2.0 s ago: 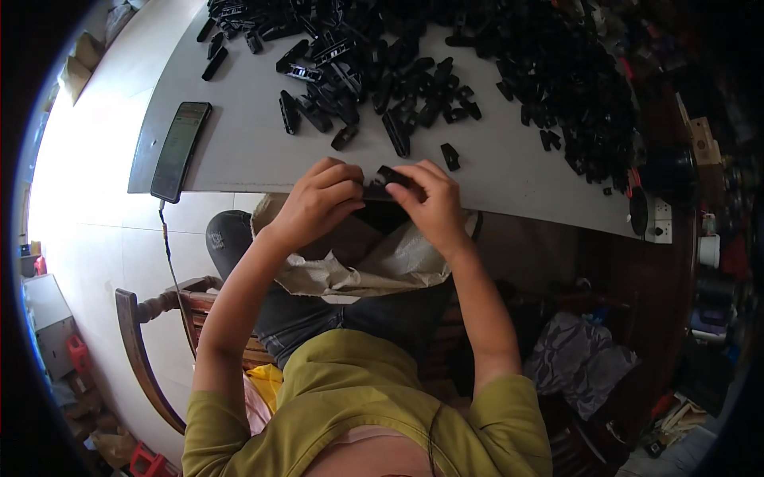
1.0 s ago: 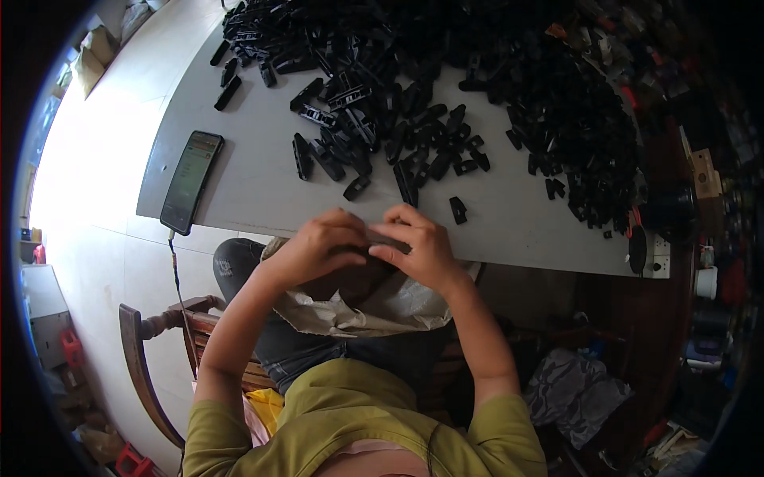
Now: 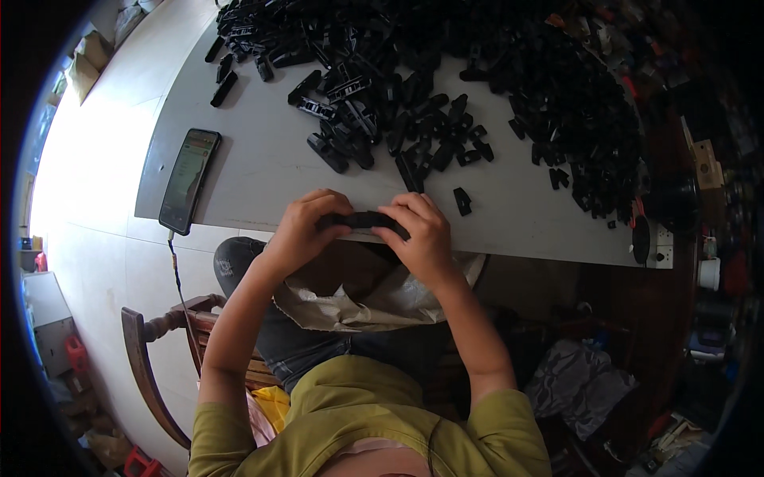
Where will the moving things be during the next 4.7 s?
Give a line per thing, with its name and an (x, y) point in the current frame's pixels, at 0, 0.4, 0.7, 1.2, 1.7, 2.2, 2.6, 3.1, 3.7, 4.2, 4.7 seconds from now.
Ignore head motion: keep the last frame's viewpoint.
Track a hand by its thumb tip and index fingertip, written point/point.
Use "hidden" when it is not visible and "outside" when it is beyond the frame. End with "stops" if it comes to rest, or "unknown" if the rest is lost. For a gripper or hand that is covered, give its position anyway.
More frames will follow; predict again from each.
long black plastic clip body: (327, 153) (327, 153) (327, 153) (358, 214) (362, 219) hidden hidden hidden hidden hidden hidden
long black plastic clip body: (409, 173) (409, 173) (409, 173) (409, 173) (409, 173) (395, 182) (373, 213) (384, 215) (357, 197) (364, 196) (360, 202)
small black plastic clip piece: (389, 223) (383, 237) hidden hidden hidden hidden hidden hidden hidden hidden hidden
small black plastic clip piece: (462, 202) (462, 202) (455, 202) (407, 226) (392, 223) hidden hidden hidden hidden hidden hidden
small black plastic clip piece: hidden hidden hidden hidden hidden (423, 167) (413, 219) hidden hidden hidden hidden
left hand: (343, 232)/(348, 213) (342, 234)/(352, 218) (308, 164)/(311, 140) (344, 224)/(346, 207) (352, 230)/(354, 213) (390, 210)/(395, 181) (369, 221)/(375, 202) (368, 222)/(371, 205) (346, 205)/(345, 190) (345, 219)/(347, 197) (340, 226)/(344, 203)
right hand: (379, 228)/(384, 207) (378, 241)/(388, 218) (445, 206)/(458, 191) (395, 227)/(402, 210) (384, 233)/(387, 216) (433, 174)/(430, 161) (406, 217)/(408, 204) (430, 208)/(428, 193) (420, 270)/(420, 266) (378, 258)/(379, 245) (381, 262)/(379, 250)

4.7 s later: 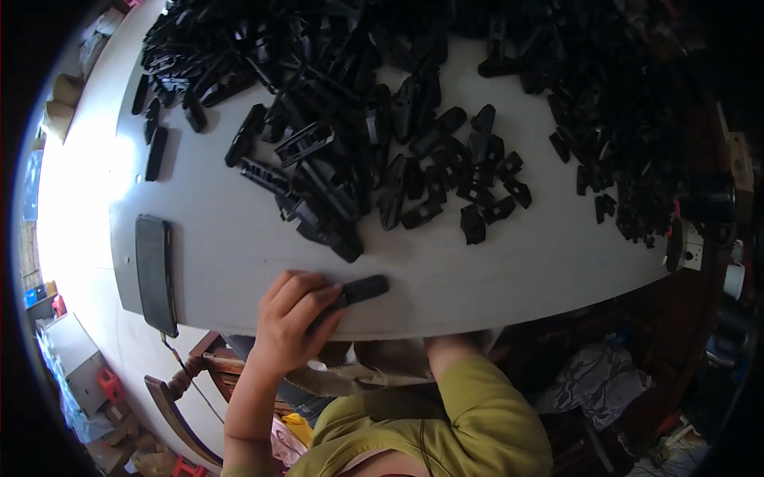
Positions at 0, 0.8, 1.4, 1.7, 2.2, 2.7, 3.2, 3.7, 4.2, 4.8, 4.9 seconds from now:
long black plastic clip body: (356, 292) (377, 303) hidden hidden hidden hidden hidden hidden hidden hidden hidden
long black plastic clip body: (343, 238) (343, 238) (347, 240) (363, 269) (371, 304) (373, 305) (366, 301) hidden hidden hidden hidden
long black plastic clip body: hidden hidden hidden (287, 228) (299, 234) (299, 234) (299, 234) (306, 238) (350, 274) (375, 308) (371, 298)
small black plastic clip piece: (421, 213) (421, 213) (418, 204) (437, 253) (416, 304) (418, 305) (409, 300) hidden hidden hidden hidden
small black plastic clip piece: hidden hidden hidden hidden (452, 216) (452, 216) (452, 216) (440, 238) (429, 260) (400, 288) (406, 288)
left hand: (337, 310)/(337, 290) (366, 309)/(368, 294) (338, 251)/(344, 233) (334, 256)/(343, 242) (362, 304)/(363, 285) (362, 303)/(364, 285) (364, 298)/(366, 280) (293, 237)/(294, 217) (359, 278)/(357, 254) (389, 301)/(390, 271) (372, 292)/(373, 268)
right hand: (394, 301)/(391, 285) (403, 305)/(408, 283) (421, 220)/(409, 200) (420, 246)/(425, 227) (403, 297)/(401, 275) (406, 302)/(401, 280) (393, 299)/(388, 274) (437, 189)/(455, 176) (429, 255)/(424, 261) (395, 288)/(396, 262) (397, 294)/(396, 266)

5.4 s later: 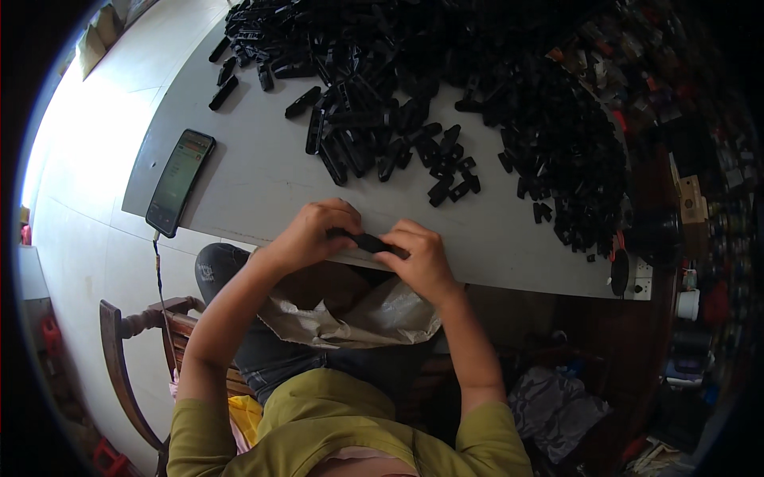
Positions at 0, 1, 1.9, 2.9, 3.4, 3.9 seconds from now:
long black plastic clip body: (332, 163) (364, 225) (366, 222) (363, 259) stops
long black plastic clip body: hidden (349, 153) (349, 153) (349, 153) (372, 175) (365, 222)
small black plastic clip piece: (441, 191) (462, 198) (458, 223) hidden hidden hidden
left hand: (346, 246)/(352, 230) (353, 233)/(359, 217) (353, 235)/(357, 218) (338, 188)/(354, 176) (351, 180)/(357, 166) (349, 228)/(355, 210)
right hand: (380, 254)/(384, 236) (456, 204)/(459, 188) (459, 221)/(473, 213) (411, 224)/(432, 212) (429, 217)/(446, 199) (420, 215)/(419, 193)

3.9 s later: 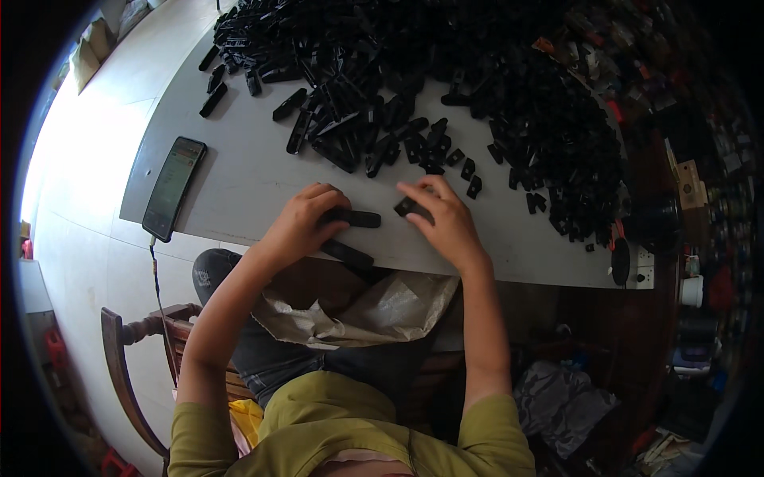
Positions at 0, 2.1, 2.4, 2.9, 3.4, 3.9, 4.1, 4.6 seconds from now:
long black plastic clip body: (353, 218) (354, 213) (360, 234) stops
long black plastic clip body: hidden hidden hidden (352, 180) (356, 202) (355, 212) (362, 231) (362, 231)
long black plastic clip body: (298, 132) (298, 132) (298, 132) (298, 132) (298, 132) (298, 132) (296, 124) (349, 195)
small black plastic clip piece: (413, 209) (381, 216) hidden hidden hidden hidden hidden hidden
small black plastic clip piece: hidden hidden hidden (416, 196) (399, 209) (389, 221) hidden hidden
small black plastic clip piece: (474, 186) (474, 186) (474, 186) (474, 186) (474, 186) (474, 186) (476, 169) (426, 204)
left hand: (341, 226)/(346, 208) (347, 219)/(353, 201) (374, 168)/(376, 156) (351, 195)/(349, 172) (349, 208)/(353, 193) (346, 206)/(347, 188) (294, 136)/(290, 115) (338, 200)/(343, 184)
right hand: (412, 211)/(410, 188) (370, 217)/(369, 199) (397, 165)/(390, 151) (402, 198)/(406, 181) (389, 217)/(390, 196) (380, 219)/(384, 201) (469, 165)/(480, 159) (414, 203)/(418, 185)

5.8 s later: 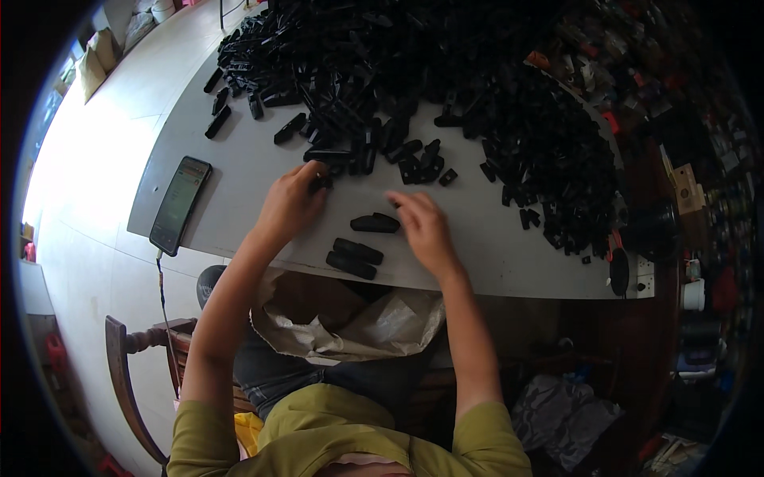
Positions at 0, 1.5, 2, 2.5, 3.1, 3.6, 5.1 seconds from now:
long black plastic clip body: (320, 181) (380, 263) (380, 263) (380, 263) (380, 263) hidden hidden
long black plastic clip body: hidden (322, 172) (352, 210) (354, 216) (337, 255) stops
long black plastic clip body: hidden (359, 160) (359, 160) (359, 160) (354, 180) (357, 199) (370, 250)
small black plastic clip piece: hidden (414, 188) (387, 210) (383, 223) hidden hidden hidden
small black plastic clip piece: hidden hidden (399, 177) (399, 177) (411, 197) (396, 231) hidden
left hand: (326, 189)/(320, 172) (328, 176)/(325, 152) (343, 218)/(351, 201) (349, 221)/(359, 207) (350, 193)/(343, 181) (341, 195)/(358, 183) (327, 197)/(329, 179)
right hand: (401, 209)/(393, 195) (419, 192)/(416, 183) (378, 212)/(376, 195) (376, 225)/(373, 206) (399, 204)/(396, 197) (378, 237)/(384, 233) (414, 205)/(417, 192)

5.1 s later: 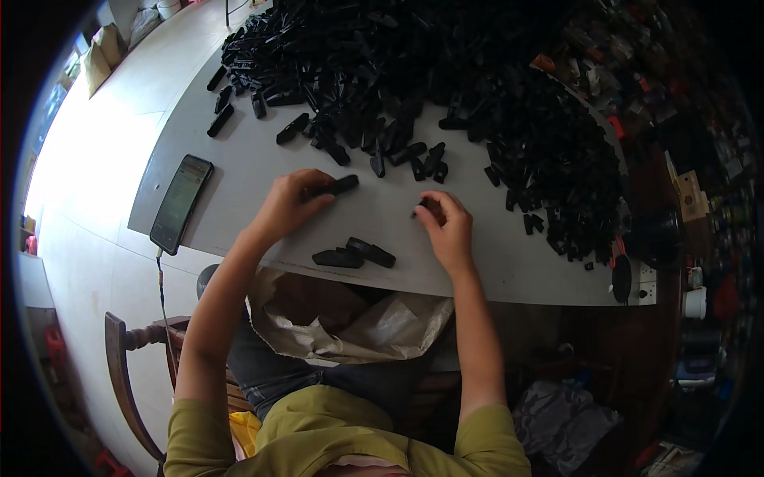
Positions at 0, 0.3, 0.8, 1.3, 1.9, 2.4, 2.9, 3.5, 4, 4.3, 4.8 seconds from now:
long black plastic clip body: (338, 186) (353, 213) (361, 217) (369, 234) stops
long black plastic clip body: hidden (345, 165) (345, 165) (346, 166) (356, 192) (357, 199) (358, 202) (373, 220) stops
long black plastic clip body: hidden hidden hidden hidden hidden (379, 164) (379, 164) (376, 163) (372, 180) (369, 190) (385, 211)
small black plastic clip piece: (425, 207) (390, 219) (401, 223) hidden hidden hidden hidden hidden hidden hidden hidden
small black plastic clip piece: hidden (439, 172) (439, 172) (438, 174) (427, 178) (395, 196) (395, 208) hidden hidden hidden hidden
small black plastic clip piece: hidden hidden hidden hidden (402, 173) (402, 173) (402, 173) (399, 174) (399, 177) (410, 195) hidden
left hand: (329, 198)/(331, 180) (348, 221)/(353, 206) (349, 223)/(357, 208) (337, 176)/(341, 158) (348, 202)/(353, 182) (349, 209)/(353, 193) (348, 208)/(353, 195) (363, 178)/(376, 162) (361, 182)/(366, 171) (356, 192)/(362, 179) (378, 187)/(383, 176)
right hand: (417, 208)/(421, 195) (374, 223)/(380, 204) (385, 233)/(390, 220) (430, 176)/(441, 169) (436, 183)/(441, 164) (381, 203)/(392, 190) (381, 218)/(388, 201) (391, 189)/(398, 176) (392, 186)/(399, 169) (395, 199)/(403, 187) (469, 176)/(477, 166)

